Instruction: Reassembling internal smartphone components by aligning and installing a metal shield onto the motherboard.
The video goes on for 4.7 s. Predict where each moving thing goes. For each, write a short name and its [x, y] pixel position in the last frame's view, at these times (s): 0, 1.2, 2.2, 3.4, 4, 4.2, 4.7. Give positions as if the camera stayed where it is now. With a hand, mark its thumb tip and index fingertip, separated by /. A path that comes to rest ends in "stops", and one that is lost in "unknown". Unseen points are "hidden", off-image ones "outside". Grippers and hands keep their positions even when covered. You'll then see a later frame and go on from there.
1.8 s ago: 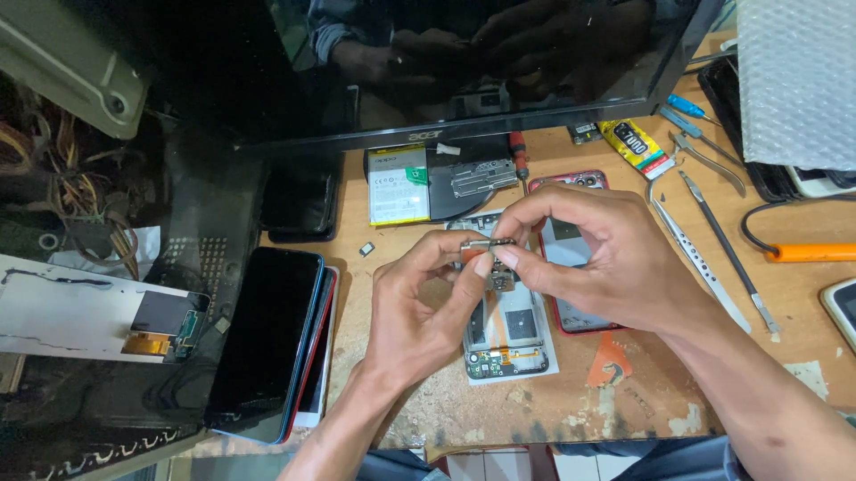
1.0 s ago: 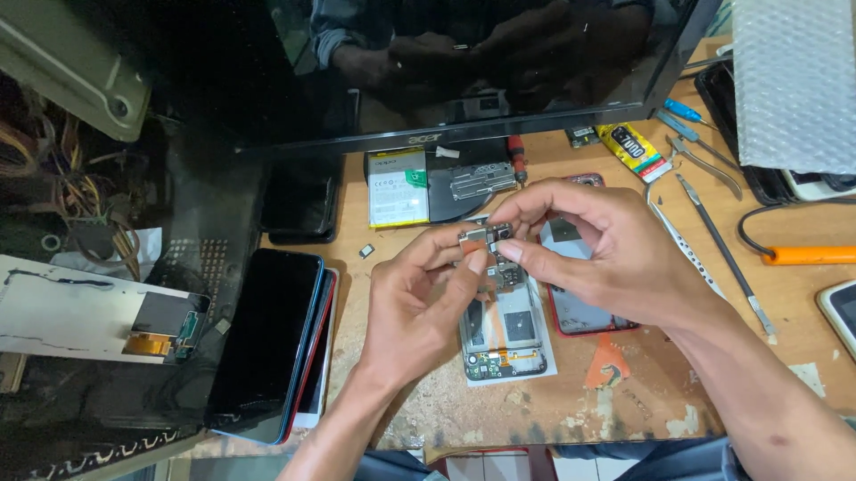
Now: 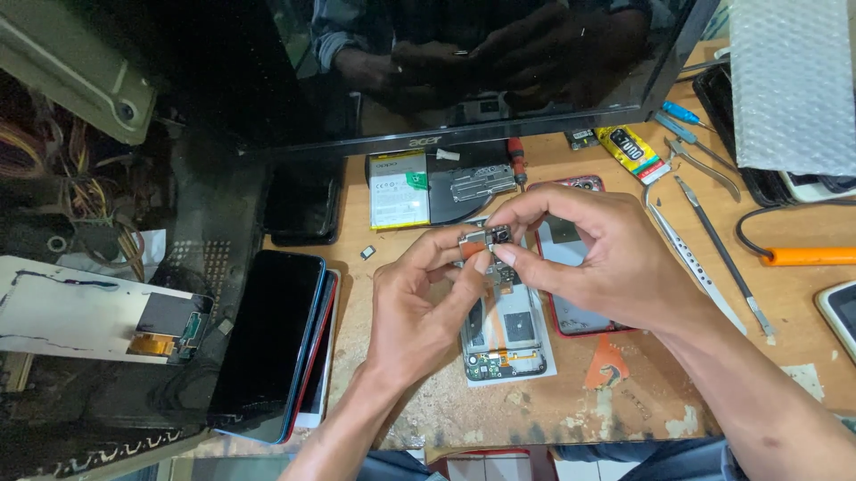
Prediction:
left hand: [486, 265]/[486, 235] [480, 257]/[479, 229] [485, 259]/[485, 233] [474, 245]/[474, 231] [475, 244]/[474, 230] [474, 246]/[473, 231] [481, 248]/[482, 240]

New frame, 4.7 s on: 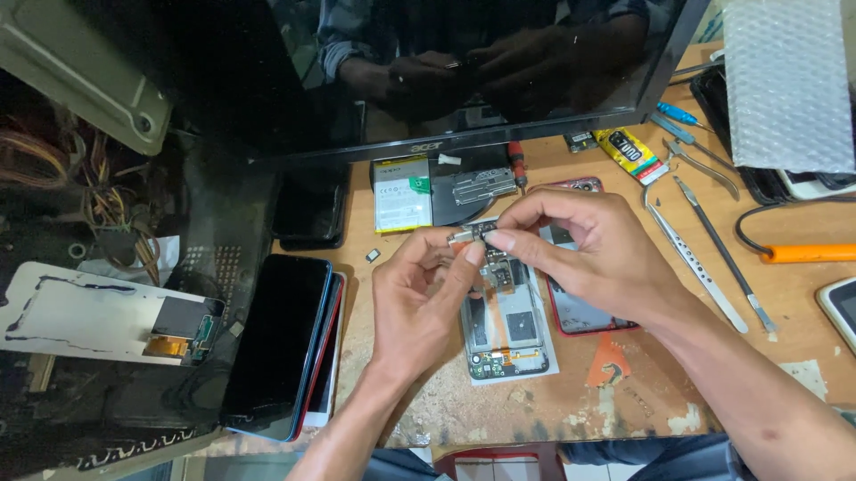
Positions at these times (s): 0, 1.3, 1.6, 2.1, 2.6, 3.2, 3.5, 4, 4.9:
phone motherboard with copper shielding: [484, 255] [478, 256] [481, 256] [480, 253] [468, 243] [487, 233] [488, 234] [485, 235] [483, 242]
left hand: [479, 254]/[480, 246] [470, 254]/[470, 239] [474, 253]/[471, 236] [473, 249]/[465, 234] [449, 227]/[438, 219] [458, 234]/[452, 249] [446, 234]/[455, 250] [435, 236]/[453, 251] [446, 231]/[454, 240]
right hand: [496, 242]/[494, 240] [495, 244]/[488, 245] [492, 246]/[484, 243] [492, 240]/[487, 243] [508, 223]/[491, 242] [514, 218]/[505, 219] [518, 215]/[514, 217] [519, 218]/[516, 217] [506, 223]/[499, 225]

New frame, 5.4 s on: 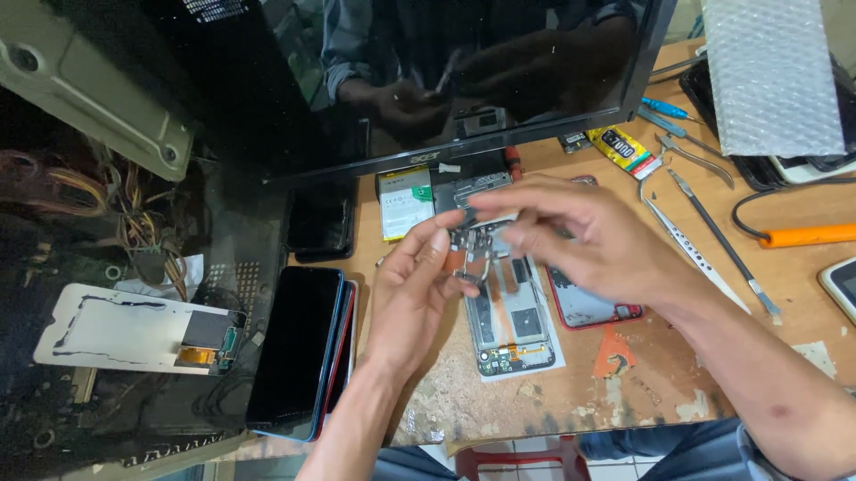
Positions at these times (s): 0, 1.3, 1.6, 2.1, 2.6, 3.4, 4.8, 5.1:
phone motherboard with copper shielding: [464, 244] [476, 221] [473, 218] [473, 211] [466, 214] [473, 225] [461, 217] [467, 223]
left hand: [445, 242]/[461, 216] [471, 250]/[475, 239] [464, 247]/[468, 236] [452, 245]/[446, 220] [450, 242]/[443, 216] [450, 246]/[434, 210] [440, 238]/[431, 230] [441, 244]/[439, 234]
right hand: [510, 242]/[475, 199] [505, 207]/[494, 229] [509, 205]/[493, 209] [507, 207]/[491, 174] [502, 228]/[493, 213] [497, 247]/[488, 209] [494, 243]/[484, 190] [491, 249]/[484, 198]

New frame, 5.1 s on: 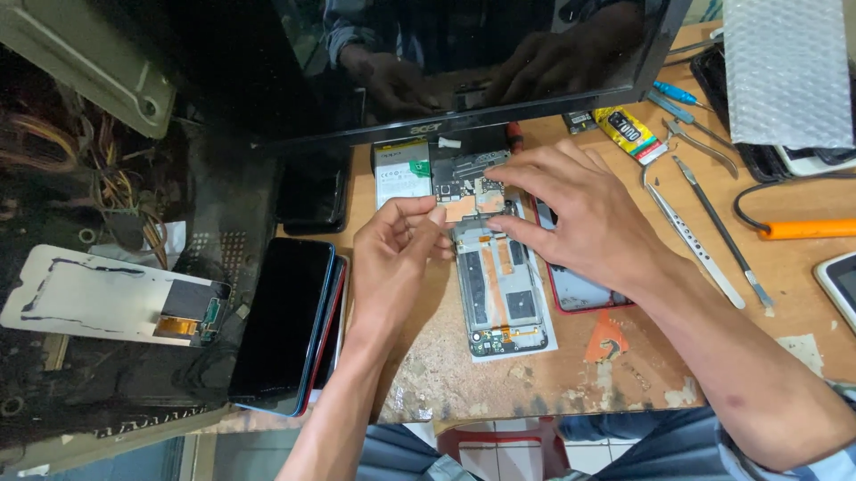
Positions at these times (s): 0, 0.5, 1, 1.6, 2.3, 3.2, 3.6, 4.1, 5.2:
phone motherboard with copper shielding: [469, 198] [470, 204] [475, 207] [552, 180] [521, 175] [478, 216] [484, 177] [481, 194] [482, 211]
left hand: [441, 217]/[440, 207] [444, 217]/[442, 212] [443, 218]/[446, 214] [432, 208]/[446, 201] [431, 193]/[447, 195] [415, 204]/[433, 186] [424, 215]/[442, 196] [423, 225]/[435, 188] [443, 216]/[446, 194]
right hand: [493, 226]/[489, 172] [489, 229]/[475, 172] [484, 231]/[476, 186] [586, 177]/[527, 199] [551, 182]/[498, 184] [486, 234]/[478, 196] [497, 201]/[490, 166] [489, 221]/[482, 173] [497, 236]/[491, 197]

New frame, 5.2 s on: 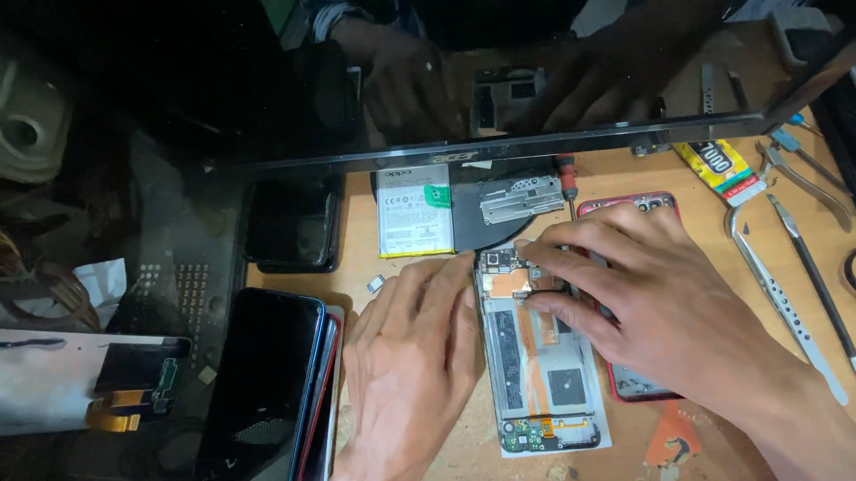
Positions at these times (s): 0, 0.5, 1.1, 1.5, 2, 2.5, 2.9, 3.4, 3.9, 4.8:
phone motherboard with copper shielding: [515, 275] [514, 274] [524, 258] [520, 261] [511, 274] [515, 277] [518, 270] [522, 271] [536, 271] [541, 277]
left hand: [468, 295]/[470, 257] [489, 304]/[475, 269] [483, 302]/[478, 247] [480, 300]/[493, 261] [461, 310]/[484, 264] [498, 308]/[493, 259] [499, 310]/[503, 263] [504, 308]/[503, 264] [546, 309]/[535, 259] [559, 303]/[572, 264]
right hand: [535, 310]/[529, 258] [537, 307]/[522, 259] [540, 287]/[533, 230] [535, 291]/[523, 236] [541, 280]/[514, 251] [540, 277]/[517, 257] [552, 275]/[545, 250] [549, 286]/[545, 255] [566, 298]/[582, 268] [574, 320]/[588, 289]

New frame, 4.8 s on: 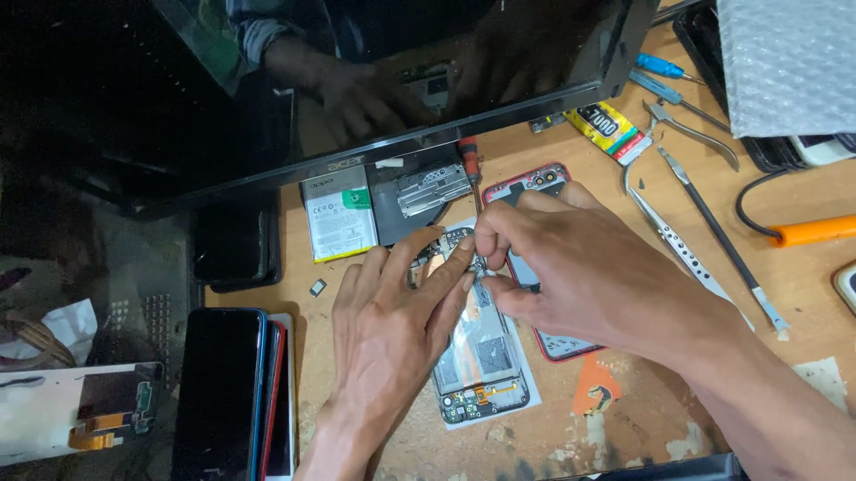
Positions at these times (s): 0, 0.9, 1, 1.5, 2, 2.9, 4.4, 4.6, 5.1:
left hand: [466, 277]/[471, 240] [439, 297]/[429, 258] [437, 296]/[430, 259] [436, 297]/[429, 259] [435, 297]/[430, 260] [434, 296]/[429, 262] [443, 296]/[435, 255] [441, 298]/[435, 258] [468, 291]/[467, 251]
right hand: [490, 291]/[498, 260] [492, 258]/[471, 257] [487, 256]/[475, 255] [489, 261]/[466, 265] [494, 247]/[454, 247] [494, 241]/[448, 247] [497, 260]/[462, 266] [500, 248]/[467, 254] [515, 261]/[511, 265]

